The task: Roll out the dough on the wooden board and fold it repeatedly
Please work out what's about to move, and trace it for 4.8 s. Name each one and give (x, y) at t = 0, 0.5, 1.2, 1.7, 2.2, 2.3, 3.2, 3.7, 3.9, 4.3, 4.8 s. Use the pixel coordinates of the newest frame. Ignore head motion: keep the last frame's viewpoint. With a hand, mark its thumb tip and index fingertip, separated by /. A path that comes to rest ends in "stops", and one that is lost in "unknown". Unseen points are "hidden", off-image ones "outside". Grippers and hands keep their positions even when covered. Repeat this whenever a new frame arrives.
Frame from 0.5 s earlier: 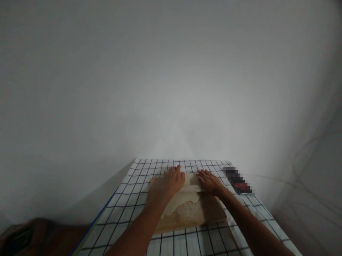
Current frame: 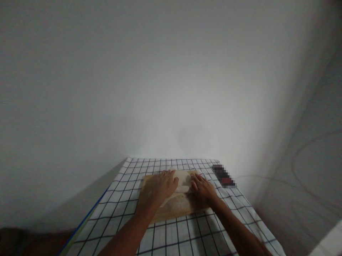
wooden rolling pin: (181, 189) (183, 193) (182, 182) (181, 186) (181, 190) (182, 190) (183, 181) (183, 190) (181, 194) (184, 186) (180, 179)
left hand: (175, 179)/(176, 172) (173, 183)/(174, 181) (173, 176)/(172, 170) (175, 179)/(176, 173) (176, 178)/(177, 172) (176, 179)/(177, 172) (178, 173)/(175, 168) (178, 182)/(178, 173) (175, 185)/(178, 176) (179, 177)/(178, 171) (177, 168)/(173, 164)
right hand: (193, 182)/(190, 176) (194, 185)/(193, 189) (190, 174)/(188, 171) (193, 182)/(191, 180) (190, 201)/(192, 187) (191, 195)/(192, 184) (191, 174)/(188, 173) (194, 193)/(193, 183) (190, 207)/(188, 192) (193, 179)/(192, 175) (186, 169)/(183, 170)

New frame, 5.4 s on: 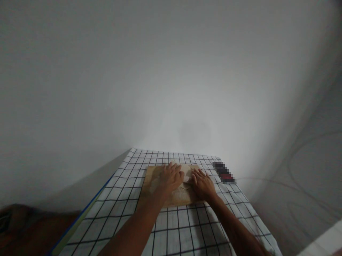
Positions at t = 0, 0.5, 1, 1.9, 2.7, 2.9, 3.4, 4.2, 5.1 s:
wooden rolling pin: (185, 179) (180, 185) (183, 176) (185, 169) (184, 177) (183, 180) (181, 187) (184, 176) (186, 171)
left hand: (180, 172)/(182, 167) (175, 184)/(180, 175) (181, 169)/(182, 163) (183, 154)/(182, 152) (180, 171)/(180, 166) (179, 174)/(180, 168) (176, 186)/(178, 177) (184, 166)/(183, 160) (185, 156)/(184, 152)
right hand: (193, 176)/(191, 171) (190, 187)/(186, 182) (191, 168)/(190, 165) (192, 156)/(190, 156) (193, 173)/(191, 168) (192, 179)/(189, 175) (190, 194)/(188, 183) (191, 167)/(192, 161) (192, 164)/(190, 159)

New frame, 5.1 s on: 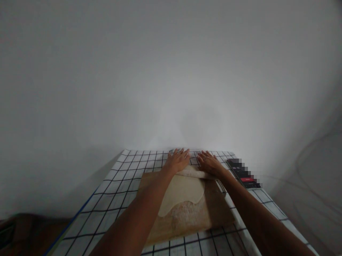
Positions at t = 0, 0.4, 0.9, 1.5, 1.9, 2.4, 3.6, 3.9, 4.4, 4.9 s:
wooden rolling pin: (192, 173) (193, 176) (190, 181) (186, 190) (181, 196) (182, 188) (178, 192) (178, 199) (211, 176) (236, 177)
left hand: (190, 155)/(189, 150) (190, 160)/(188, 154) (187, 168)/(186, 160) (179, 183)/(184, 173) (173, 200)/(179, 185) (175, 179)/(177, 171) (169, 186)/(173, 174) (166, 196)/(171, 181) (150, 196)/(156, 184) (196, 207)/(194, 188)

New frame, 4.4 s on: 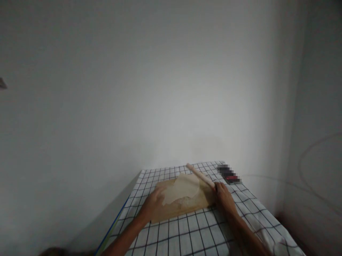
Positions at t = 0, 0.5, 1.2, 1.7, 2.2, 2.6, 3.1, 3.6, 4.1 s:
wooden rolling pin: (203, 177) (218, 174) (216, 174) (217, 173) (216, 173) (216, 172) (212, 173) (204, 181) (197, 192)
sheet of pale dough: (181, 189) (181, 189) (178, 188) (176, 176) (183, 175) (186, 192) (181, 194) stops
left hand: (164, 193)/(167, 187) (193, 198)/(192, 186) (195, 184)/(197, 181) (176, 161)/(177, 165) (179, 152)/(179, 156) (186, 184)/(188, 177) (203, 193)/(203, 183) (190, 187)/(195, 186) (195, 185)/(198, 179)
right hand: (213, 187)/(212, 188) (222, 181)/(219, 187) (220, 181)/(219, 188) (221, 181)/(219, 187) (221, 181)/(218, 187) (220, 180)/(218, 187) (218, 181)/(217, 187) (212, 187)/(214, 193) (204, 195)/(204, 196)

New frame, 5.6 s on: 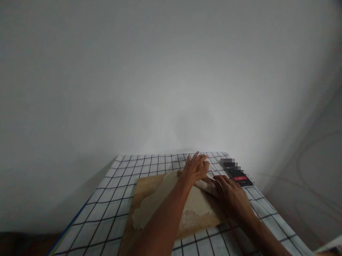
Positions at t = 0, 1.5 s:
wooden rolling pin: (202, 185) (194, 185)
left hand: (206, 162)/(209, 158) (168, 174)/(169, 175)
right hand: (216, 184)/(213, 181) (213, 196)/(220, 200)

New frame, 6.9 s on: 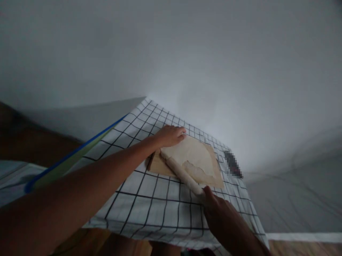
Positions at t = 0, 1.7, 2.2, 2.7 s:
wooden rolling pin: hidden (204, 168) (204, 167) (199, 165)
left hand: (186, 136)/(186, 134) (197, 151)/(199, 145) stops

